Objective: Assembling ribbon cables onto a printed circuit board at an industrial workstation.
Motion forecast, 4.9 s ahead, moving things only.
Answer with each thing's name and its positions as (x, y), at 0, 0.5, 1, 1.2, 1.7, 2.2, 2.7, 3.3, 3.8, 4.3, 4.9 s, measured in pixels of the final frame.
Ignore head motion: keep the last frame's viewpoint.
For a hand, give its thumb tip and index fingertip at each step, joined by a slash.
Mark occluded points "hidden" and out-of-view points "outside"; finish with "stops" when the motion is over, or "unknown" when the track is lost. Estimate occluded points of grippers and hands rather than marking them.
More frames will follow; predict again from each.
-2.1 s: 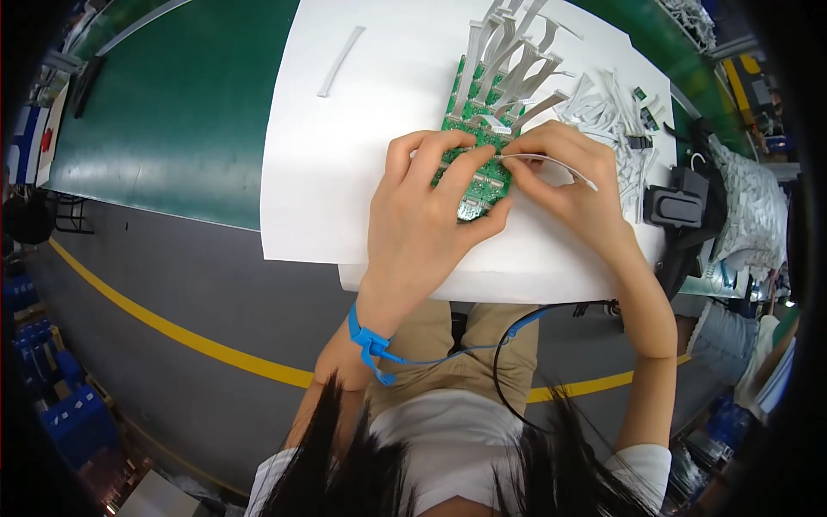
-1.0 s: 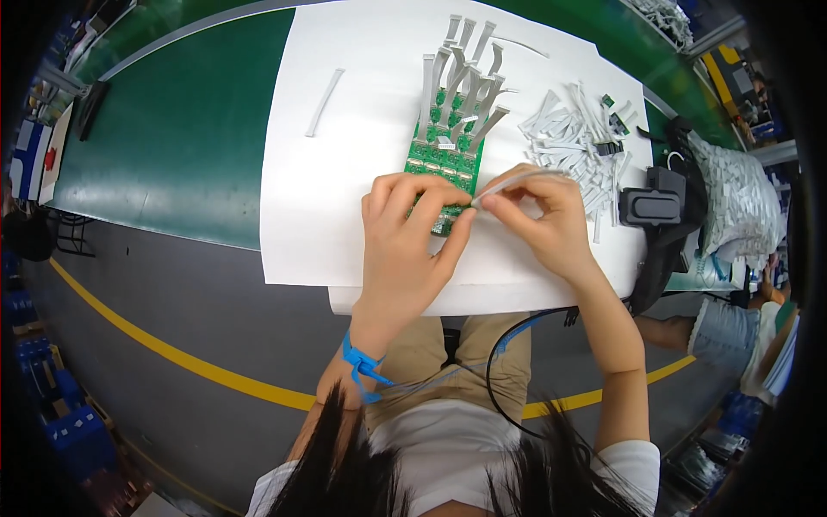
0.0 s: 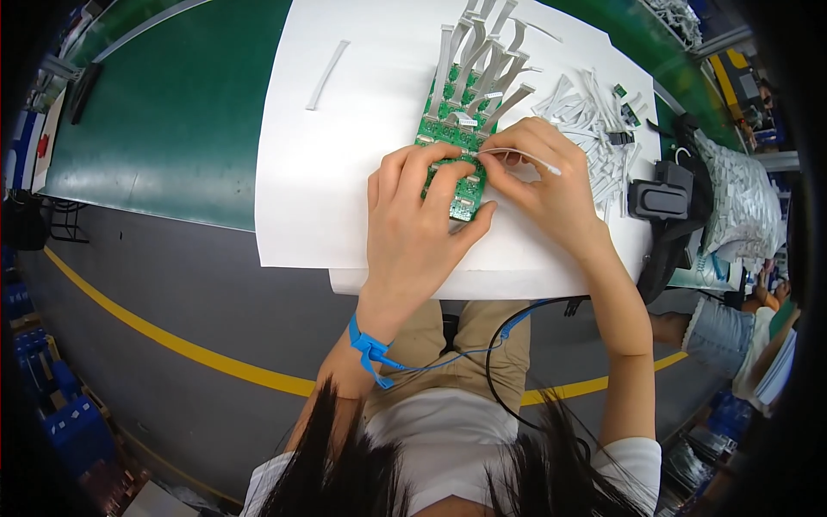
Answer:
white ribbon cable: (521, 153) (513, 153) (524, 149) (528, 152) (530, 146) (523, 141) (525, 136) (528, 140) (522, 148) (520, 148) (514, 162)
right hand: (488, 160)/(492, 149) (488, 160)/(495, 150) (492, 161)/(493, 146) (493, 160)/(494, 147) (495, 159)/(499, 147) (491, 159)/(495, 145) (491, 157)/(493, 144) (495, 159)/(493, 140) (493, 158)/(493, 143) (496, 158)/(499, 147) (511, 164)/(501, 147)

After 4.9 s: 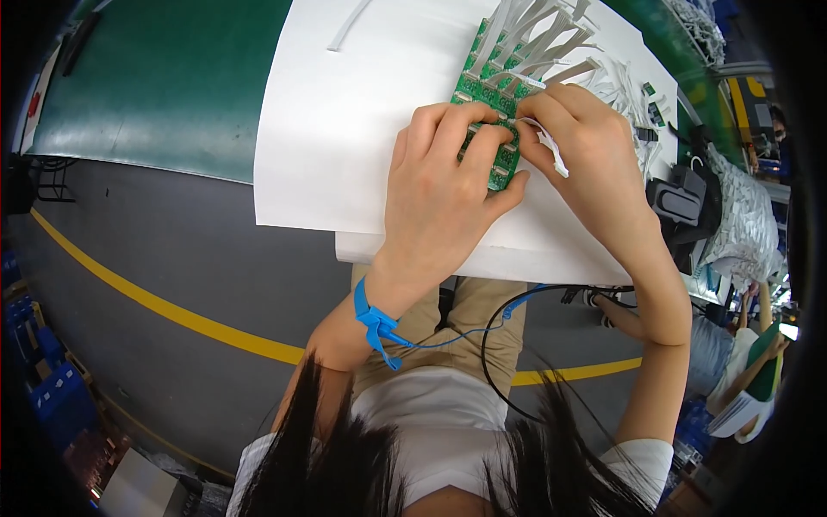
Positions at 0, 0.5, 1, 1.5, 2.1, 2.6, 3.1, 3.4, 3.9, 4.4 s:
green circuit board panel: (488, 100) (493, 102) (491, 99) (493, 104) (493, 104) (492, 97) (504, 94) (506, 96) (501, 93) (493, 94)
white ribbon cable: (548, 138) (546, 154) (554, 139) (563, 109) (527, 176) (518, 178) (556, 145) (568, 121) (550, 89) (544, 92)
left hand: (508, 172)/(498, 140) (508, 175)/(503, 140) (508, 176)/(502, 143) (503, 180)/(505, 144) (505, 178)/(505, 144) (500, 156)/(505, 130) (513, 114)/(511, 104) (520, 133)/(522, 122) (504, 131)/(501, 113) (499, 134)/(494, 126)
right hand: (543, 141)/(536, 121) (530, 142)/(538, 127) (533, 142)/(537, 125) (523, 141)/(527, 125) (531, 154)/(535, 134) (521, 161)/(543, 157) (545, 164)/(542, 125) (548, 134)/(545, 104) (516, 116)/(512, 118) (512, 116)/(502, 118)

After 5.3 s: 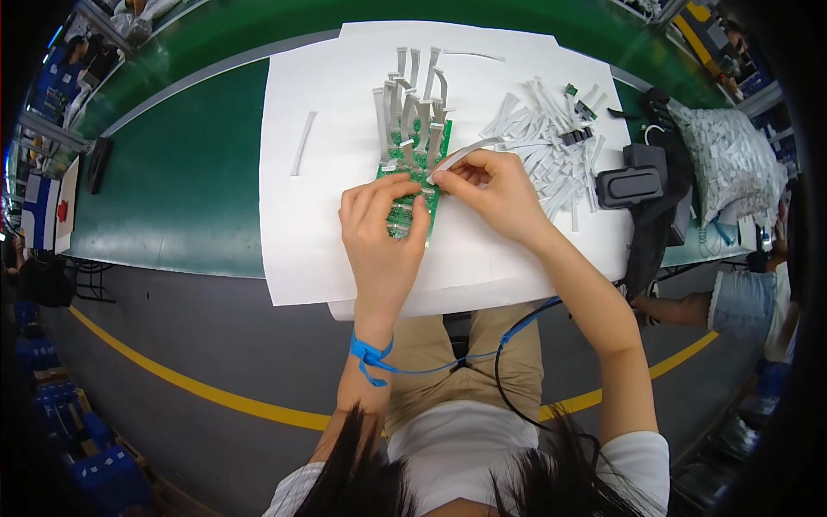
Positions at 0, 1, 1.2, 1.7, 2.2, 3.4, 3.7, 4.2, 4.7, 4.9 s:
white ribbon cable: (461, 151) (463, 167) (456, 168) (446, 186) (430, 154) (447, 154) (448, 155) (450, 161) (439, 184) (440, 188)
left hand: (419, 203)/(415, 191) (424, 200)/(415, 192) (417, 202)/(408, 200) (405, 196)/(400, 188) (423, 193)/(415, 180) (438, 214)/(419, 188) (439, 216)/(419, 188) (439, 216)/(421, 186) (438, 217)/(420, 186) (443, 221)/(419, 189)
right hand: (438, 181)/(438, 175) (440, 192)/(436, 182) (469, 174)/(465, 159) (481, 196)/(481, 188) (432, 180)/(432, 173) (440, 182)/(448, 176) (438, 184)/(447, 177) (440, 188)/(449, 180) stops

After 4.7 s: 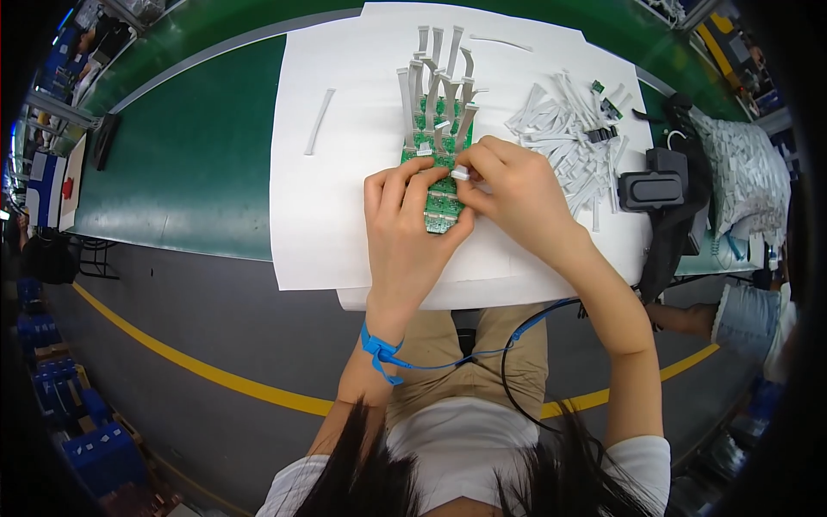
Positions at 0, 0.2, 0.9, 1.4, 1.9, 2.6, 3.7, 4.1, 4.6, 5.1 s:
green circuit board panel: (437, 159) (435, 158) (436, 157) (438, 159) (437, 160) (439, 161) (425, 160) (424, 158) (422, 154) (407, 147)
white ribbon cable: (460, 172) (461, 176) (472, 175) (465, 157) (475, 148) (472, 160) (438, 135) (433, 134) stops
left hand: (457, 205)/(441, 172) (462, 211)/(439, 175) (463, 205)/(448, 171) (466, 206)/(442, 179) (469, 210)/(444, 183) (468, 208)/(445, 180) (446, 204)/(438, 165) (450, 209)/(441, 168) (450, 205)/(429, 163) (439, 202)/(419, 161)
right hand: (459, 180)/(471, 171) (461, 180)/(471, 172) (471, 178)/(468, 161) (465, 178)/(466, 167) (471, 173)/(476, 167) (465, 180)/(468, 165) (453, 173)/(449, 162) (447, 170)/(443, 161) (605, 97)/(599, 85) (555, 145)/(549, 137)

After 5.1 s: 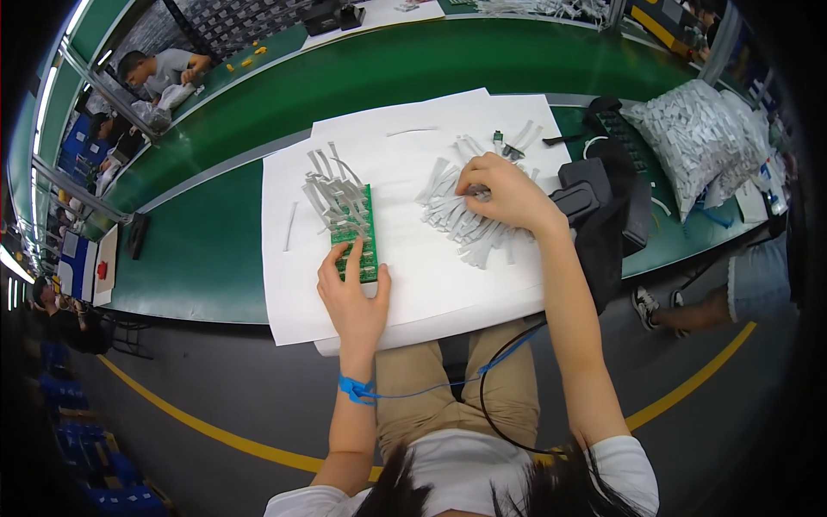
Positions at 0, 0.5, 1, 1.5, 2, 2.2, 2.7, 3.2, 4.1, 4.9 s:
green circuit board panel: (351, 233) (350, 233) (350, 233) (350, 233) (350, 233) (350, 233) (350, 233) (350, 233) (335, 224) (357, 236)
white ribbon cable: hidden (435, 199) (411, 213) (405, 216) (396, 215) (386, 225) (384, 235) (371, 219) hidden (380, 212)
left hand: (383, 269)/(361, 241) (392, 266)/(383, 247) (400, 230)/(397, 218) (388, 229)/(387, 224) (380, 231)/(360, 213) (390, 237)/(366, 216) (384, 230)/(383, 227) (348, 262)/(343, 255) (327, 226)/(324, 216) (366, 260)/(365, 248)
right hand: (469, 200)/(464, 195) (457, 196)/(453, 191) (450, 185)/(440, 166) (443, 212)/(429, 203) (438, 225)/(430, 213) (431, 231)/(426, 220) (424, 242)/(418, 229) (391, 244)/(391, 237) (339, 235)/(340, 227) (380, 239)/(385, 235)

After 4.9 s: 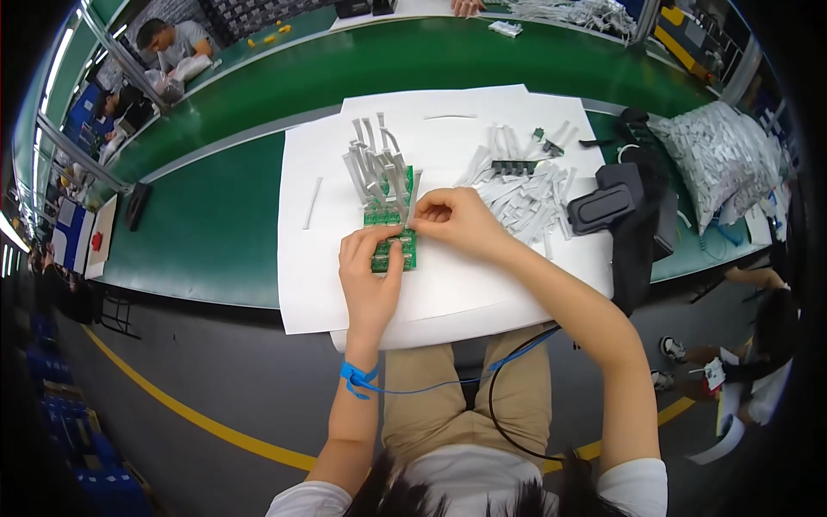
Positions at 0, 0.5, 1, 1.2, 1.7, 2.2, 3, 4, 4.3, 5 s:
white ribbon cable: (415, 195) (423, 192) (423, 191) (425, 191) (428, 188) (425, 211) (412, 201) stops
left hand: (397, 245)/(397, 231) (406, 245)/(406, 223) (403, 245)/(404, 221) (403, 245)/(403, 225) (393, 245)/(394, 231) (383, 254)/(380, 236) (413, 261)/(401, 256) (414, 261)/(402, 255) (412, 258)/(401, 250) (413, 259)/(400, 249)

